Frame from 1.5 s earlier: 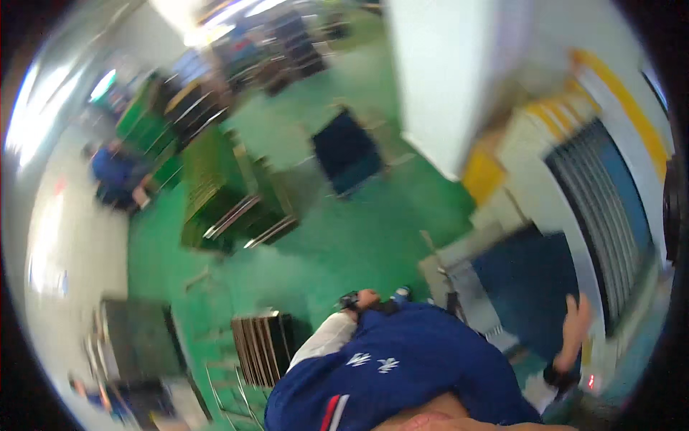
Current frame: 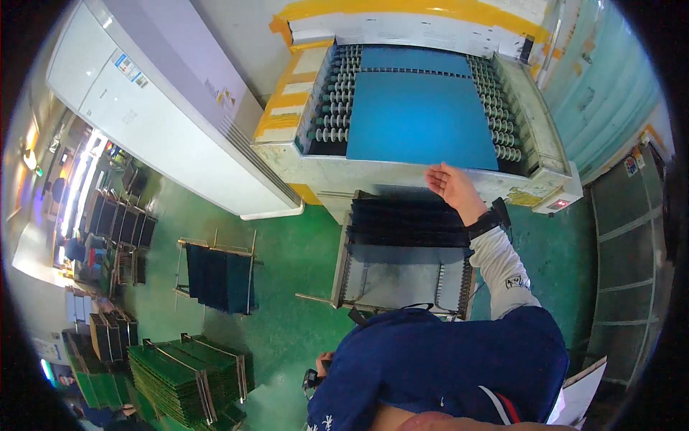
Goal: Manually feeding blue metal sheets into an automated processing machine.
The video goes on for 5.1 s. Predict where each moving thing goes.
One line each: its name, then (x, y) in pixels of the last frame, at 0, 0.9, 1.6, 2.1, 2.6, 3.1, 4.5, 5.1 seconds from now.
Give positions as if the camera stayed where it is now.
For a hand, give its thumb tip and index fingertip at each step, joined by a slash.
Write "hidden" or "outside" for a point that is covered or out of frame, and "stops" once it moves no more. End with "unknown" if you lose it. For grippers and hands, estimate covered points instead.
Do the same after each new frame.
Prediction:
blue metal sheet: (420, 121) (416, 120) (373, 134) stops
right hand: (444, 165)/(435, 169) (436, 159)/(439, 144) (409, 257)/(408, 246) (423, 246)/(424, 234) stops

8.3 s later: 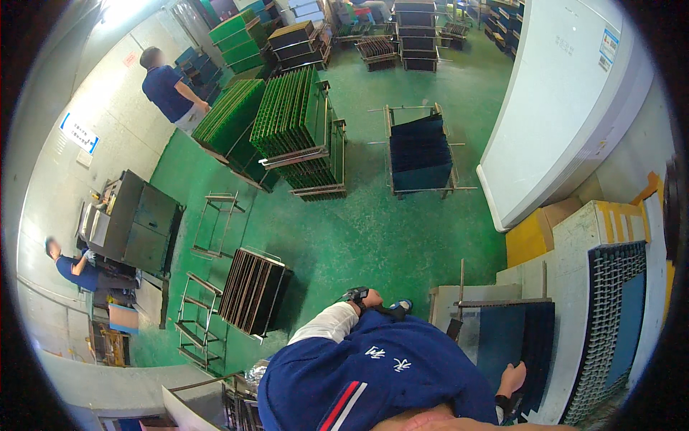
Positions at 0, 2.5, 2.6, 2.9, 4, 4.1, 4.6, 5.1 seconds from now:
blue metal sheet: (501, 351) (601, 361) (601, 363) (608, 359) (615, 350) (616, 349) (620, 336) (620, 336)
left hand: (380, 303)/(378, 303) (384, 290)/(386, 294) (386, 290)/(389, 294) (386, 292)/(389, 291) (376, 299)/(385, 302) (376, 305)/(384, 305) (388, 303)/(385, 302) (392, 304)/(389, 304)
right hand: (512, 366)/(522, 364) (568, 388)/(569, 384) (567, 388)/(568, 384) (571, 370)/(566, 369) (575, 371)/(570, 365) (578, 366)/(572, 361) (534, 358)/(536, 357) (517, 367)/(527, 360)

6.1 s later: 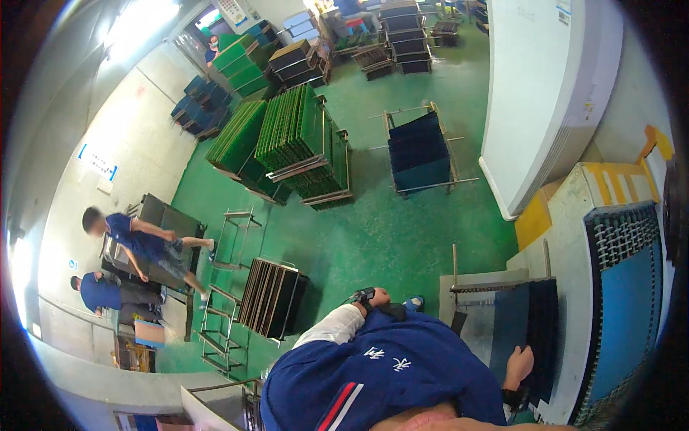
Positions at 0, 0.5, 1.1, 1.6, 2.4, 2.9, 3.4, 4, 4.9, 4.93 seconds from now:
left hand: (388, 300)/(386, 299) (390, 300)/(388, 298) (393, 294)/(391, 294) (391, 291)/(390, 292) (388, 291)/(388, 294) (388, 297)/(387, 298) (390, 290)/(388, 292) (391, 286)/(389, 288) stops

